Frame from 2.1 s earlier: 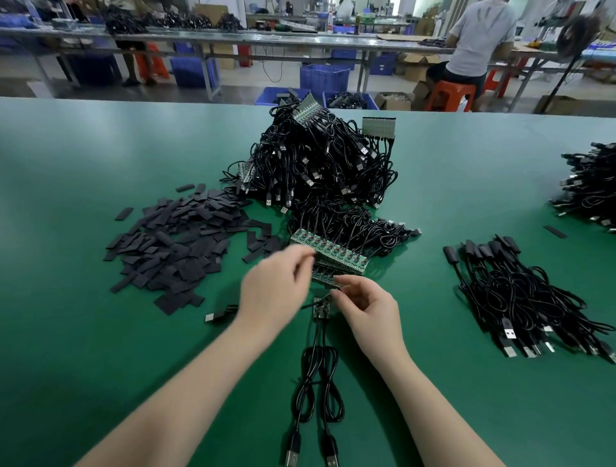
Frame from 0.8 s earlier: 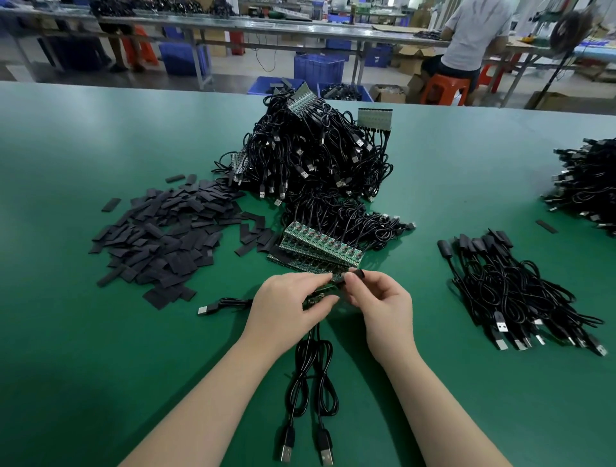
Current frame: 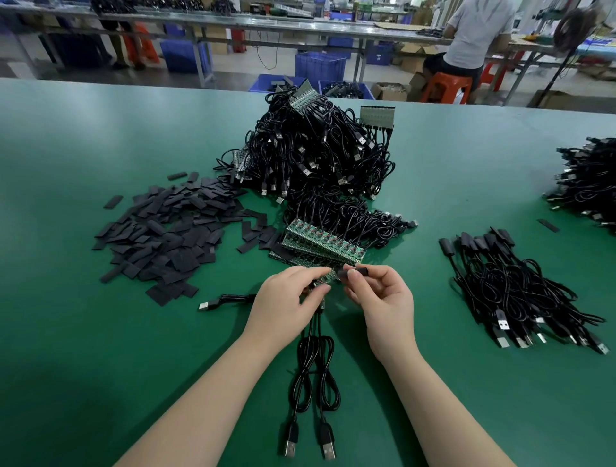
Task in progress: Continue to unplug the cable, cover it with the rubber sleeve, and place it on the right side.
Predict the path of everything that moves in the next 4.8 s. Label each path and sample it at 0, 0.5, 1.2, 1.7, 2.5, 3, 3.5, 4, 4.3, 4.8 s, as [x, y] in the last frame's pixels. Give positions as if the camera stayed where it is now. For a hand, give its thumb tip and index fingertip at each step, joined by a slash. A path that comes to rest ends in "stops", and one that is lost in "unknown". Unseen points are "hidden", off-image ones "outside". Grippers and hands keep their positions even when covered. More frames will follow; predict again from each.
black USB cable with circuit board: [246, 299] [247, 298] [246, 298] [247, 297] [250, 296] [251, 297] [253, 297] [255, 297] [255, 297] [309, 291]
black rubber sleeve: [353, 273] [351, 274] [351, 275] [351, 272] [349, 272] [352, 273] [352, 273] [349, 273] [347, 274] [379, 262]
left hand: [326, 284]/[330, 266] [324, 285]/[330, 268] [323, 284]/[328, 267] [329, 285]/[328, 265] [331, 286]/[330, 278] [332, 285]/[337, 276] [329, 285]/[333, 270] [331, 289]/[337, 271] [330, 287]/[343, 273] [328, 286]/[333, 271]
right hand: [350, 273]/[355, 270] [347, 276]/[352, 272] [347, 276]/[352, 274] [347, 275]/[351, 268] [339, 279]/[345, 264] [338, 281]/[344, 272] [338, 280]/[345, 271] [346, 274]/[355, 252] [340, 277]/[352, 248] [357, 268]/[348, 273]

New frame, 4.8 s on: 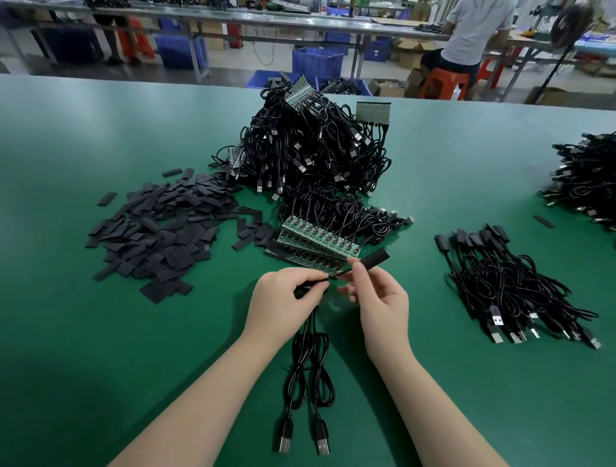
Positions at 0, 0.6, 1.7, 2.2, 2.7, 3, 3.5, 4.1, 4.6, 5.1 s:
black USB cable with circuit board: [304, 288] [494, 279] hidden hidden hidden hidden hidden hidden hidden hidden
black rubber sleeve: [373, 259] [489, 206] hidden hidden hidden hidden hidden hidden hidden hidden
black USB cable with circuit board: [321, 371] [321, 371] [321, 371] [321, 371] [321, 378] [320, 382] [323, 368] [322, 368] [322, 365] [329, 283]
black USB cable with circuit board: [297, 371] [297, 371] [297, 371] [297, 371] [293, 383] [293, 384] [299, 369] stops
left hand: [323, 283]/[328, 268] [306, 266]/[314, 255] [283, 276]/[296, 268] [270, 267]/[243, 247] [280, 271]/[277, 268] [302, 279]/[306, 278] [315, 284]/[314, 279] [324, 287]/[327, 277] [323, 284]/[323, 280] [318, 271]/[309, 250]
right hand: [352, 265]/[342, 270] [510, 225]/[506, 235] [333, 291]/[329, 288] [367, 283]/[382, 271] [298, 313]/[307, 289] [301, 315]/[305, 286] [323, 290]/[321, 272] [327, 282]/[326, 275] [329, 279]/[330, 278] [389, 216]/[392, 215]

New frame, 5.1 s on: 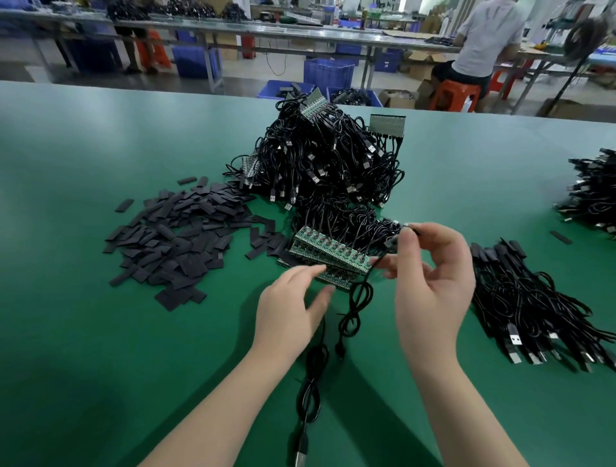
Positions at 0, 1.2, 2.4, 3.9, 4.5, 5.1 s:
black USB cable with circuit board: [357, 303] [274, 311] [270, 315] stops
black rubber sleeve: hidden hidden hidden hidden [330, 258] [353, 291]
left hand: [332, 283]/[324, 262] [237, 242]/[240, 237] [353, 279]/[376, 299] [215, 217]/[206, 217] [317, 259]/[331, 250] [344, 303]/[348, 280]
right hand: [409, 231]/[412, 232] [344, 303]/[342, 301] [344, 276]/[344, 241] [349, 301]/[341, 277] [357, 286]/[362, 263] [352, 292]/[357, 274]

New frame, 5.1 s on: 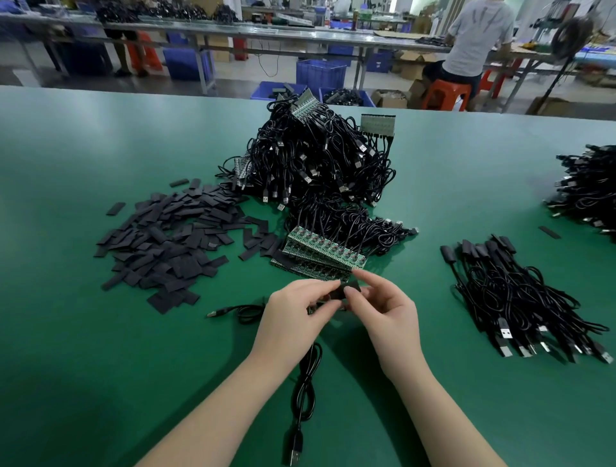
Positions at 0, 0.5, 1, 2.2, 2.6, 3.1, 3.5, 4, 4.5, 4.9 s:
black USB cable with circuit board: [253, 313] [253, 313] [249, 317] [245, 320] [249, 321] [250, 323] [243, 327] [242, 317] [237, 314] [237, 318]
black rubber sleeve: [345, 290] [353, 288] [362, 286] [351, 290] [358, 287] [358, 289] [356, 288] [354, 286] [347, 285] [342, 282]
left hand: [336, 302]/[340, 278] [335, 301]/[340, 277] [325, 294]/[330, 281] [332, 300]/[334, 283] [333, 302]/[340, 281] [334, 300]/[340, 285] [332, 300]/[335, 285] [332, 297]/[332, 285] [328, 297]/[327, 283] [325, 296]/[328, 282]
right hand: [344, 291]/[348, 272] [343, 294]/[346, 286] [354, 288]/[358, 286] [343, 297]/[348, 289] [349, 292]/[352, 287] [351, 293]/[353, 291] [346, 291]/[348, 291] [349, 290]/[345, 289] [340, 292]/[337, 290] [336, 291]/[352, 258]

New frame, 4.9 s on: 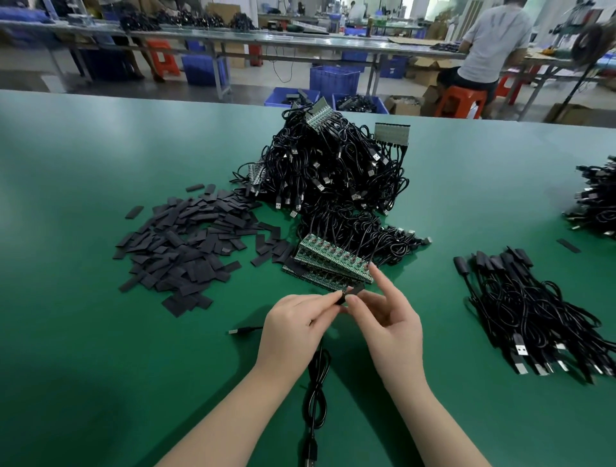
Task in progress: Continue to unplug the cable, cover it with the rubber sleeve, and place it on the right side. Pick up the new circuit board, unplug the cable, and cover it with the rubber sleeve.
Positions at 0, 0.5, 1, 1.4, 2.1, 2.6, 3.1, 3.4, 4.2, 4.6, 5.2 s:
black USB cable with circuit board: [256, 329] [260, 331] [322, 321] [393, 283] hidden hidden hidden hidden hidden hidden hidden
black USB cable with circuit board: [317, 388] [317, 388] [317, 388] [317, 388] [317, 388] [324, 385] [350, 378] [349, 373] [289, 337] [294, 349] [294, 349]
black rubber sleeve: [354, 292] [358, 296] [378, 286] [468, 238] hidden hidden hidden hidden hidden hidden hidden
black rubber sleeve: hidden hidden hidden hidden hidden hidden hidden hidden [302, 248] [346, 292] [350, 293]
left hand: [336, 305]/[339, 291] [340, 311]/[345, 298] [345, 312]/[347, 299] [315, 285]/[318, 264] [302, 290]/[314, 272] [250, 228]/[266, 217] [215, 226]/[217, 222] [215, 224]/[215, 223] [311, 252]/[306, 239] [335, 289]/[365, 249] [351, 312]/[353, 274]
right hand: [347, 301]/[365, 268] [349, 309]/[362, 277] [367, 298]/[365, 298] [424, 259]/[411, 257] [401, 281]/[403, 269] [333, 313]/[328, 292] [362, 298]/[366, 297] [364, 298]/[370, 294] [352, 302]/[358, 304] [343, 301]/[344, 299] [353, 302]/[354, 287]

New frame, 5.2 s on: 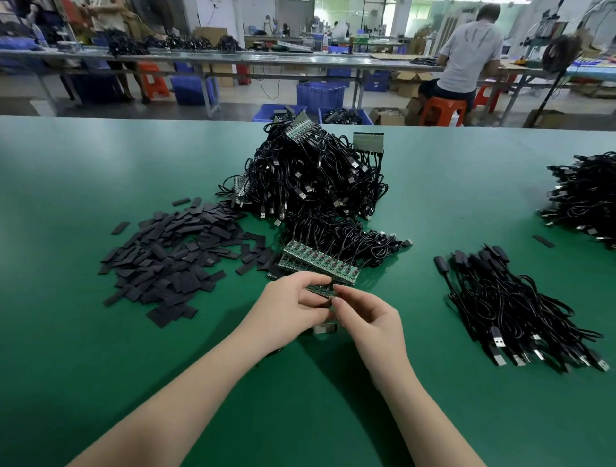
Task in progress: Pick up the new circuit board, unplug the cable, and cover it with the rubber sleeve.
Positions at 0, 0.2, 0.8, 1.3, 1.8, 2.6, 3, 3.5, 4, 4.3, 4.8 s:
black USB cable with circuit board: [276, 350] [276, 350] [276, 350] [266, 348] [231, 357] stops
black rubber sleeve: [330, 294] [329, 293] [332, 298] [359, 289] [352, 293] [346, 296] [346, 296] [345, 296] [343, 299] stops
left hand: [332, 312]/[333, 275] [333, 314]/[330, 277] [330, 308]/[333, 283] [331, 315]/[326, 313] [311, 310]/[324, 296] stops
right hand: [333, 302]/[333, 288] [327, 303]/[330, 284] [322, 307]/[321, 299] [355, 287]/[356, 297] [349, 292]/[349, 297] [342, 294]/[345, 301] [342, 294]/[344, 300] [344, 295]/[343, 303] [342, 295]/[343, 306] [347, 294]/[343, 306] [339, 299]/[338, 305]

